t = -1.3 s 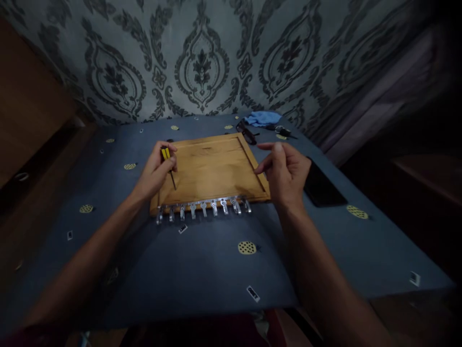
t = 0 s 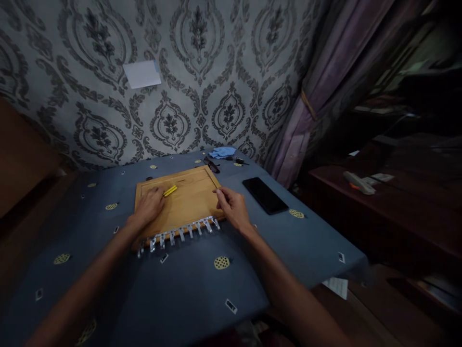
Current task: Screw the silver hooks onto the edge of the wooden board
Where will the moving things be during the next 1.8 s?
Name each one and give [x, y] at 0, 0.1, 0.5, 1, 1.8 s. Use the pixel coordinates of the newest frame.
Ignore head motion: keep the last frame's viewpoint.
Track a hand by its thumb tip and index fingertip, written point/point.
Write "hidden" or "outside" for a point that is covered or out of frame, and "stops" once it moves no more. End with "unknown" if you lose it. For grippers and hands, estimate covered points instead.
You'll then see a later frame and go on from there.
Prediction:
black smartphone: [264, 195] [264, 195] [264, 195] [262, 195] [251, 187]
left hand: [168, 201]/[165, 193] [167, 202]/[164, 195] [173, 199]/[170, 191] [184, 217]/[189, 215] [214, 264]/[214, 267]
right hand: [217, 191]/[211, 196] [222, 195]/[217, 200] [253, 208]/[248, 215] [261, 208]/[273, 194] [254, 194]/[262, 187]

